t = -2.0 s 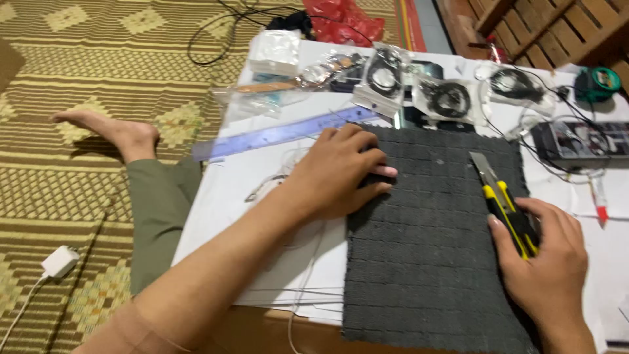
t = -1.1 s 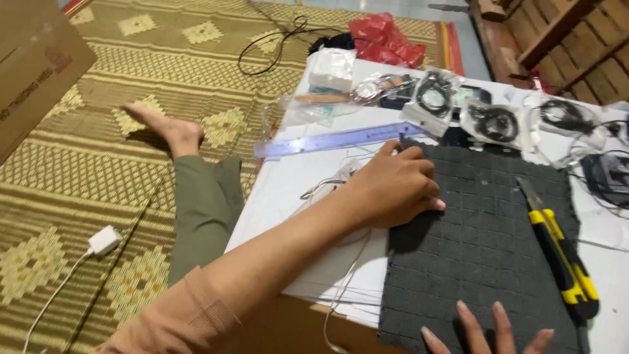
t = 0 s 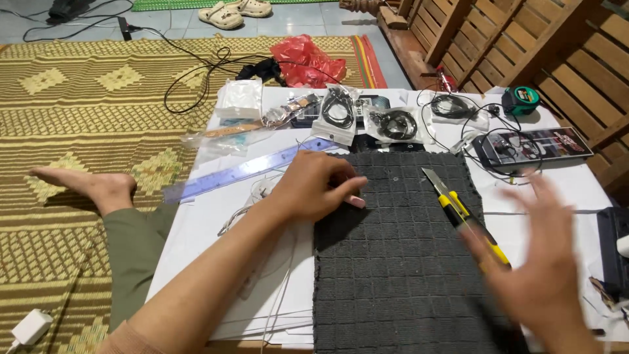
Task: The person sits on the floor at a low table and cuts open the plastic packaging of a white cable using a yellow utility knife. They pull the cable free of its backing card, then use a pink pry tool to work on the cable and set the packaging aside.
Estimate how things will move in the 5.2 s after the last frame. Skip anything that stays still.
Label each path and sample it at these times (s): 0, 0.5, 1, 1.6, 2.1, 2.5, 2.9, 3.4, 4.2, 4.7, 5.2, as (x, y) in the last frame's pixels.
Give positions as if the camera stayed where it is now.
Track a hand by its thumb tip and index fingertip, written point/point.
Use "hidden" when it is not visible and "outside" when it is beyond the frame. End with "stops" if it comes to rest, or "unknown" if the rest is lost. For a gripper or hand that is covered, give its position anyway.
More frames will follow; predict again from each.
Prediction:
yellow and black utility knife: (465, 218) (465, 218) (473, 199) (417, 95) (440, 194) (432, 199) (432, 199) (432, 198) (431, 214) stops
pink pry tool: (354, 201) (353, 199) (353, 197) (346, 193) (332, 192) stops
white earphone cable: (251, 202) (251, 202) (251, 202) (251, 202) (251, 202) (251, 202) (265, 220) (279, 226) (274, 231) (276, 218) (275, 223)
small clear plastic tube: (462, 145) (462, 145) (462, 145) (462, 145) (462, 145) (462, 145) (462, 145) (462, 145) (462, 145) (458, 148) (443, 135)
left hand: (361, 183)/(352, 187) (363, 182)/(355, 184) (368, 183)/(359, 186) (356, 168)/(346, 167) (288, 239)/(266, 195) (264, 192)/(260, 170) (253, 186)/(255, 186) (282, 194)/(278, 181) (277, 176)/(246, 180) (273, 183)/(243, 190) (274, 181)/(244, 187)
right hand: (463, 241)/(495, 198) (471, 236)/(495, 216) (484, 217)/(496, 201) (413, 108)/(433, 107) (437, 208)/(447, 193) (431, 216)/(444, 198) (430, 215)/(443, 197) (428, 215)/(442, 196) (461, 186)/(465, 182) (464, 158)/(454, 144) (442, 144)/(441, 132)

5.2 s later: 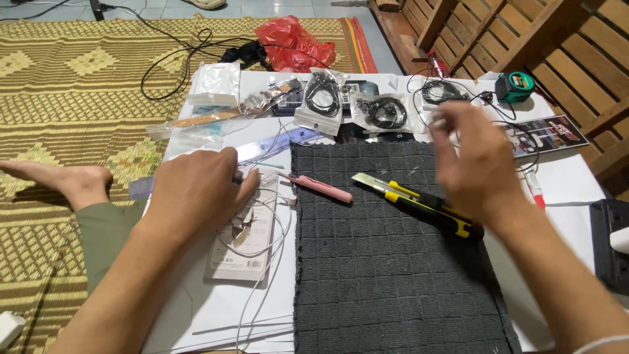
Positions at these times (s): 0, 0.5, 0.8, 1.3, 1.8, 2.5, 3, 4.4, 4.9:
white earphone cable: (255, 218) (258, 222) (253, 225) (259, 226) (261, 220) (240, 228) (256, 195) (339, 191) (333, 185)
small clear plastic tube: (435, 123) (357, 179) (299, 221) hidden hidden (329, 221) (347, 204) (387, 213) (389, 196)
left hand: (254, 174)/(221, 180) (265, 176)/(220, 185) (254, 175)/(223, 184) (256, 176)/(226, 191) (254, 173)/(235, 181) (247, 157)/(224, 160) (256, 173)/(245, 161) (344, 217)/(339, 204) (336, 210)/(330, 203)
right hand: (434, 132)/(434, 120) (308, 199)/(331, 201) (283, 243)/(311, 223) (281, 261)/(302, 244) (281, 255)/(295, 236) (317, 233)/(315, 212) (332, 222)/(333, 201) (355, 234)/(388, 227) (343, 321)/(356, 323)

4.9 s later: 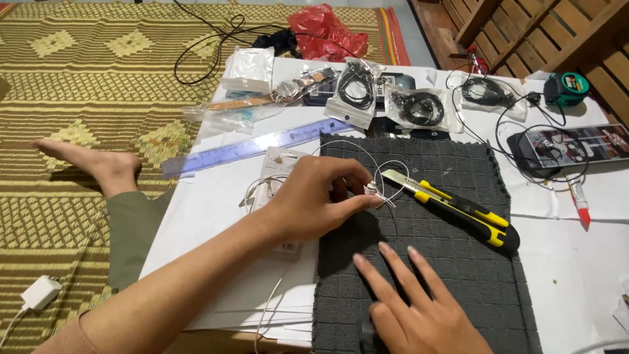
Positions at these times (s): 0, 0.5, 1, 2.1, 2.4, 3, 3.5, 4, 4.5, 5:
yellow and black utility knife: (455, 209) (455, 209) (455, 209) (455, 209) (455, 209) (455, 209) (457, 176) (491, 198) stops
white earphone cable: (374, 175) (374, 176) (374, 172) (385, 181) (393, 175) (388, 169) (385, 146) (393, 156) (399, 164) (398, 166)
small clear plastic tube: (431, 191) (433, 177) (436, 163) (415, 164) (424, 164) (430, 183) (472, 156) (420, 186) stops
left hand: (376, 201)/(369, 193) (379, 207)/(370, 198) (379, 200)/(373, 192) (371, 186)/(366, 180) (380, 194)/(374, 188) (370, 187)/(358, 180) (354, 164)/(346, 156) (367, 180)/(364, 168) (374, 185)/(372, 176) (375, 195)/(373, 186)
right hand: (372, 312)/(386, 316) (396, 293)/(406, 278) (435, 170)/(427, 180) (434, 177)/(451, 177) (433, 185)/(438, 161) (413, 208)/(426, 181) (451, 158)/(470, 158) (419, 203)/(412, 183) (422, 195)/(416, 180) (420, 193)/(413, 190)

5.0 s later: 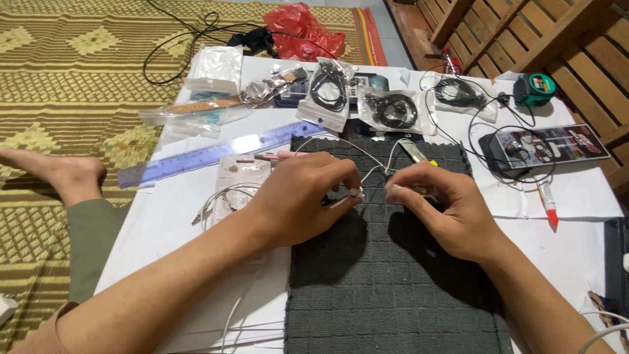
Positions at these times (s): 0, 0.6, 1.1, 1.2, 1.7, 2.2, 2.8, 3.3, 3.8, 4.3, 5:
white earphone cable: (375, 169) (376, 170) (382, 173) (384, 174) (387, 177) (388, 179) (390, 179) (393, 182) (395, 183) (398, 183) (393, 182)
small clear plastic tube: (395, 191) hidden hidden hidden hidden hidden hidden hidden hidden hidden (450, 171)
left hand: (353, 199)/(350, 190) (359, 196)/(360, 188) (365, 206)/(364, 195) (366, 208)/(367, 197) (371, 203)/(370, 191) (380, 206)/(366, 194) (380, 206)/(365, 198) (382, 209)/(363, 200) (384, 211)/(362, 203) (385, 209)/(362, 204) (363, 200)/(362, 191)
right hand: (398, 196)/(392, 193) (413, 181)/(415, 205) (407, 181)/(407, 167) (404, 181)/(405, 168) (408, 178)/(406, 175) (406, 174)/(405, 181) (405, 177)/(405, 185) (408, 174)/(405, 184) (410, 173)/(414, 180) (416, 172)/(418, 176) (437, 156)/(453, 152)

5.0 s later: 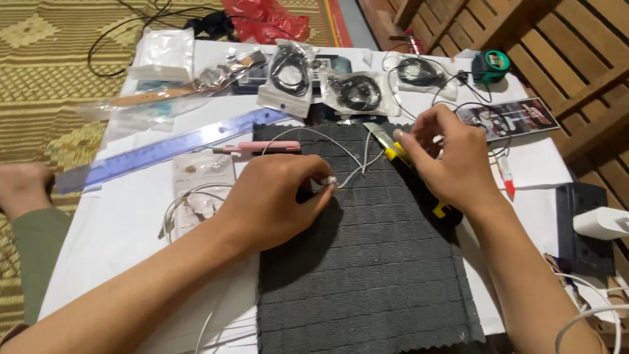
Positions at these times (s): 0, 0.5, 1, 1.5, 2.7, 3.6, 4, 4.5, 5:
pink pry tool: (262, 147) (262, 147) (262, 147) (279, 149) (360, 130) (380, 169) (364, 173) (360, 180) (364, 185)
white earphone cable: (358, 169) (355, 167) (348, 161) (348, 161) (348, 161) (331, 154) (332, 149) (330, 154) (327, 153)
left hand: (329, 191)/(327, 182) (325, 198)/(329, 184) (318, 173)/(303, 152) (287, 154)/(259, 148) (280, 118)/(246, 115) (312, 189)/(311, 174) (312, 184)/(311, 174) (317, 188)/(323, 175) (321, 190)/(325, 174)
right hand: (403, 139)/(418, 134) (453, 123)/(463, 121) (438, 120)/(444, 121) (377, 158)/(384, 155) (377, 154)/(377, 144) (387, 159)/(400, 180) (378, 174)/(373, 175) (363, 186)/(354, 174) (366, 189)/(364, 186)

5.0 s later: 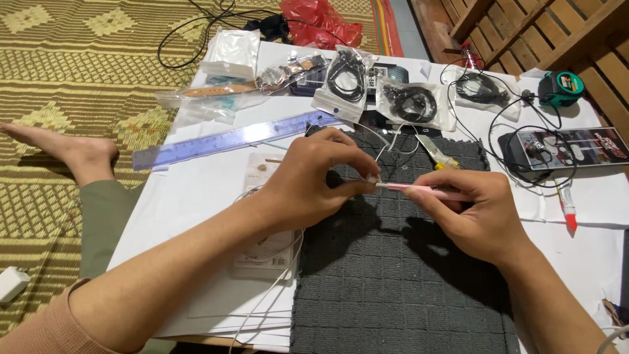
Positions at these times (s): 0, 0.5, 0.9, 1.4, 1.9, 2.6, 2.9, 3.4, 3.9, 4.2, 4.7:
white earphone cable: (380, 157) (379, 157) (378, 157) (381, 156) (380, 161) (386, 164) (379, 159) (374, 159) (375, 164) (380, 170) (377, 171)
left hand: (370, 193)/(376, 178) (366, 194)/(375, 177) (369, 195)/(374, 179) (376, 202)/(378, 175) (365, 197)/(379, 118) (373, 196)/(388, 162) (374, 191)/(387, 171) (372, 192)/(383, 176) (372, 198)/(382, 185) (378, 196)/(381, 188) (371, 191)/(374, 180)

